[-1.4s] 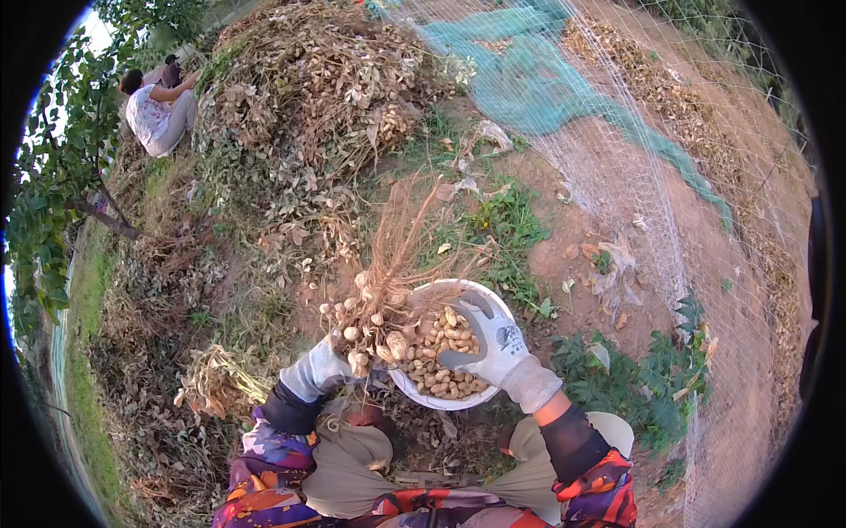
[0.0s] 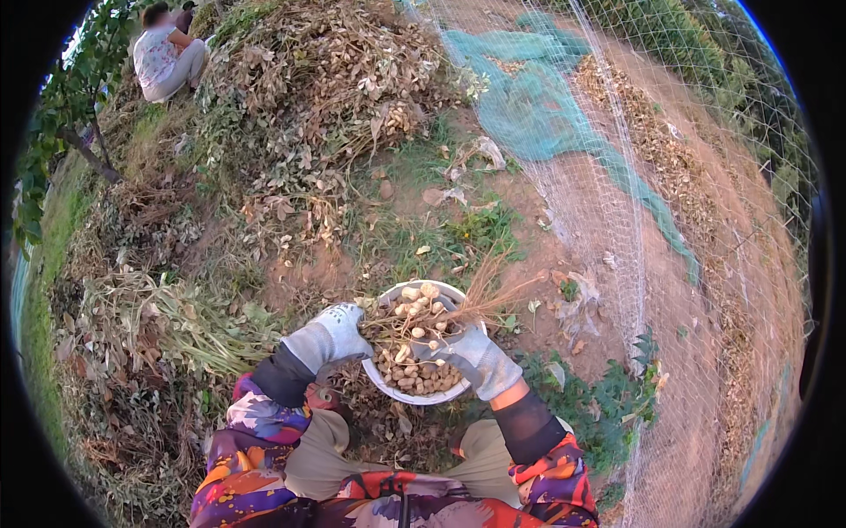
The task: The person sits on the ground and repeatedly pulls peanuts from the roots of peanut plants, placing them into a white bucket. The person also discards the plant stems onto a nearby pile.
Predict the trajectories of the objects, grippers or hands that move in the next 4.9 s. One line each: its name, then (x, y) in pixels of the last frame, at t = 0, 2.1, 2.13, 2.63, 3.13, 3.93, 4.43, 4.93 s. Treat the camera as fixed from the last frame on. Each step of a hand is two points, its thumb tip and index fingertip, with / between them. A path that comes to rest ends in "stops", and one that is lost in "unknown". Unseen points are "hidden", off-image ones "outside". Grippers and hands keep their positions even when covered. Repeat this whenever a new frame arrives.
uprooted peanut plant bunch: (377, 323) (367, 344) (367, 347) (383, 374) (376, 328) (380, 341) (377, 342) (380, 334)
left hand: (370, 354)/(363, 328) (355, 385)/(378, 371) (355, 386)/(378, 373) (358, 400)/(385, 391) (367, 366)/(368, 298) (346, 365)/(364, 324) (357, 367)/(362, 326) (363, 360)/(364, 334)
right hand: (428, 349)/(426, 299) (433, 341)/(446, 293) (432, 342)/(447, 291) (427, 387)/(407, 360) (429, 315)/(423, 310) (434, 373)/(416, 319) (434, 349)/(426, 327) (444, 350)/(441, 334)

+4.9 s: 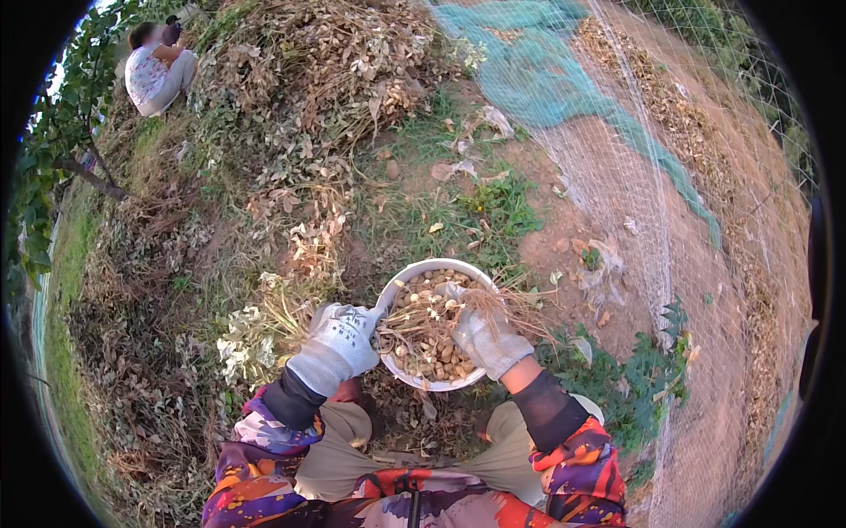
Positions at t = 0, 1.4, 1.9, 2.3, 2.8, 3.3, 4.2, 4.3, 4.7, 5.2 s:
uprooted peanut plant bunch: (393, 321) (395, 319) (395, 317) (405, 310) (389, 298) (379, 297) (375, 302) (379, 304) (349, 305) (348, 321)
left hand: (375, 350)/(375, 322) (392, 353)/(392, 310) (391, 347)/(390, 301) (401, 344)/(390, 309) (386, 340)/(372, 295) (376, 341)/(366, 300) (375, 342)/(361, 301) (385, 347)/(369, 303) (340, 343)/(337, 309) (330, 360)/(337, 313)
right hand: (463, 332)/(459, 316) (463, 297)/(458, 290) (468, 306)/(465, 300) (471, 271)/(471, 270) (464, 262)/(464, 265) (456, 259)/(455, 266) (440, 284)/(444, 255) (442, 271)/(442, 258) (501, 235)/(492, 248) (426, 338)/(419, 282)

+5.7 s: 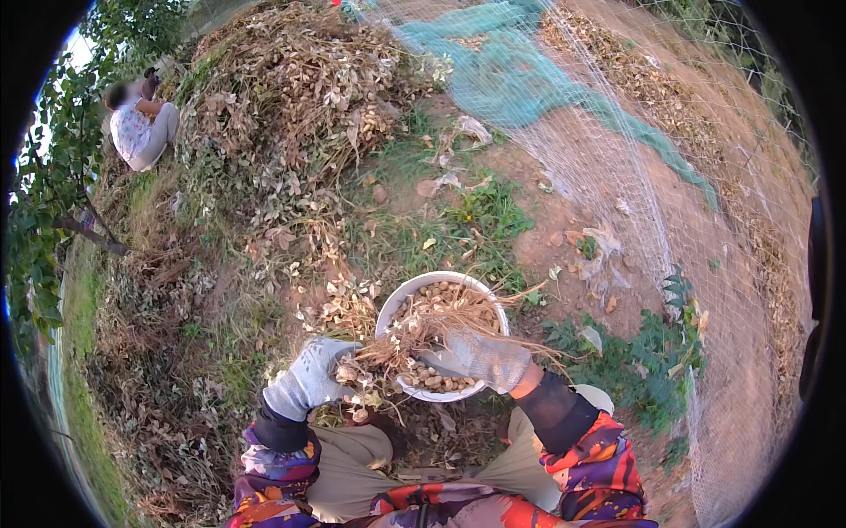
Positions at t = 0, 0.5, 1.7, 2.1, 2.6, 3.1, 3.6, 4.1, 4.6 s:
uprooted peanut plant bunch: (369, 359) (389, 350) (392, 367) (379, 353) (377, 359) (381, 364) (387, 380) (367, 389) (361, 388)
left hand: (358, 396)/(363, 348) (378, 389)/(370, 357) (373, 383)/(385, 345) (360, 370)/(369, 339) (356, 366)/(367, 332) (361, 371)/(372, 337) (372, 375)/(386, 345) (347, 379)/(358, 353) (343, 379)/(353, 354)
right hand: (436, 368)/(413, 339) (476, 339)/(471, 327) (435, 340)/(448, 336) (467, 295)/(462, 279) (435, 344)/(433, 348) (462, 308)/(456, 310) (466, 294)/(466, 305) (430, 365)/(403, 350) (431, 340)/(419, 344)

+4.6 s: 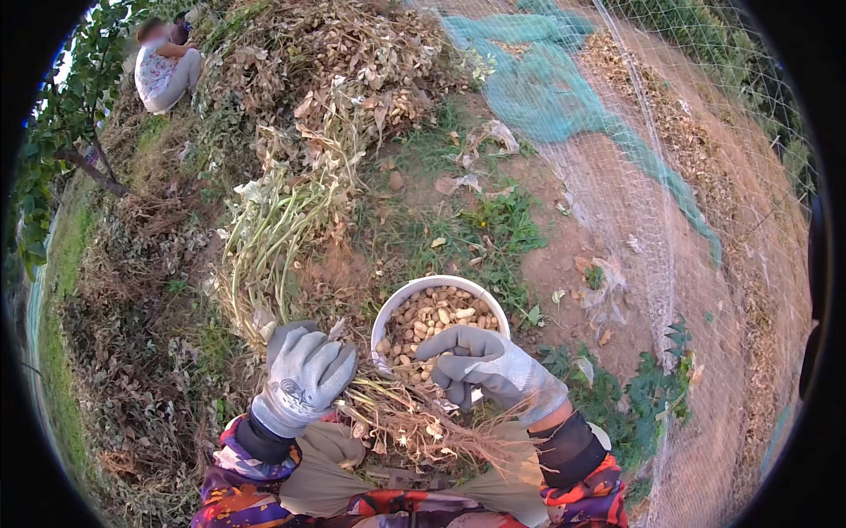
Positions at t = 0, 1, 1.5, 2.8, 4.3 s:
uprooted peanut plant bunch: (358, 391) (367, 410) (391, 385) (373, 306) (365, 285)
left hand: (339, 378)/(356, 354) (351, 394)/(367, 372) (368, 383)/(389, 351) (398, 318)/(394, 297) (375, 303)/(355, 267)
right hand: (449, 356)/(430, 356) (516, 296)/(509, 300) (414, 367)/(399, 337) (434, 332)/(446, 331) (471, 297)/(449, 299)

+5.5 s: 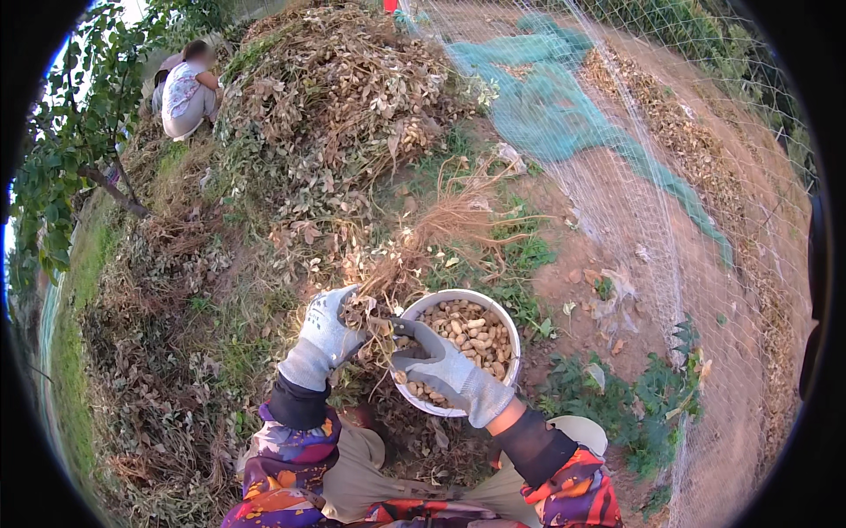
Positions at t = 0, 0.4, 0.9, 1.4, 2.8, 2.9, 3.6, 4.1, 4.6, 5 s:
uprooted peanut plant bunch: (368, 304) (376, 315) (353, 307) (377, 330) (390, 340) (389, 339) (398, 306) (390, 291) (396, 292) (400, 285)
left hand: (374, 331)/(361, 289) (373, 337)/(363, 295) (353, 328)/(344, 293) (356, 338)/(366, 309) (371, 347)/(384, 324) (370, 347)/(384, 325) (361, 326)/(375, 347) (404, 324)/(410, 306) (420, 329)/(415, 300) (423, 321)/(410, 289)
right hand: (399, 362)/(393, 327) (403, 376)/(398, 363) (454, 360)/(462, 342) (465, 348)/(466, 327) (472, 338)/(465, 333) (472, 339)/(465, 334) (493, 322)/(488, 328) (458, 350)/(447, 343) (459, 347)/(449, 337) (459, 329)/(459, 324)

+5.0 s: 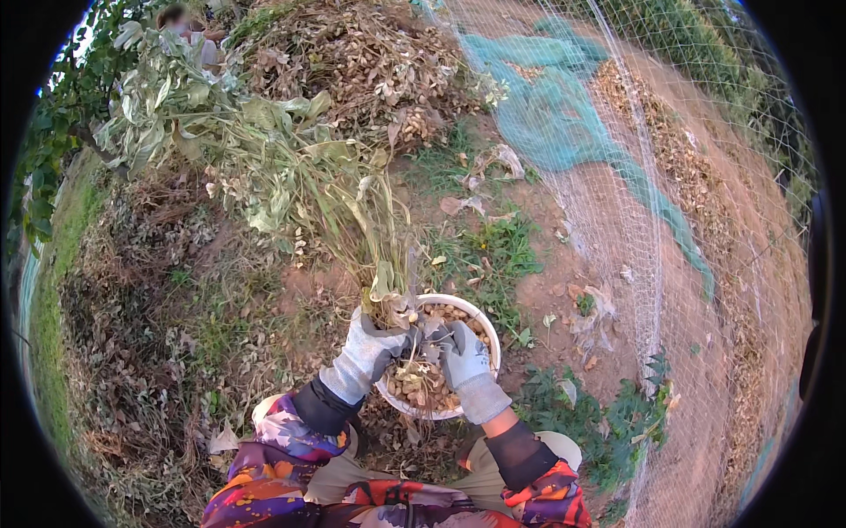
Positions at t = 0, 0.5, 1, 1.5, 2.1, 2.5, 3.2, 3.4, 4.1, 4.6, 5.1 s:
uprooted peanut plant bunch: (391, 290) (405, 298) (403, 297) (409, 301) (408, 304) (410, 304) (346, 279) (361, 277) (380, 290) (364, 281) (355, 280)
left hand: (413, 332)/(402, 297) (423, 342)/(414, 301) (423, 341)/(422, 313) (430, 352)/(430, 318) (416, 355)/(428, 319) (420, 342)/(425, 320) (367, 293)/(379, 282) (379, 288)/(385, 273) (388, 312)/(423, 303) (393, 304)/(406, 291) (381, 293)/(379, 284)
right hand: (444, 338)/(445, 332) (423, 341)/(434, 332) (429, 346)/(427, 340) (428, 370)/(431, 360) (445, 352)/(448, 367) (448, 337)/(448, 323) (473, 338)/(476, 326) (428, 368)/(437, 324) (436, 366)/(423, 363) (405, 369)/(424, 351) (429, 365)/(440, 358)

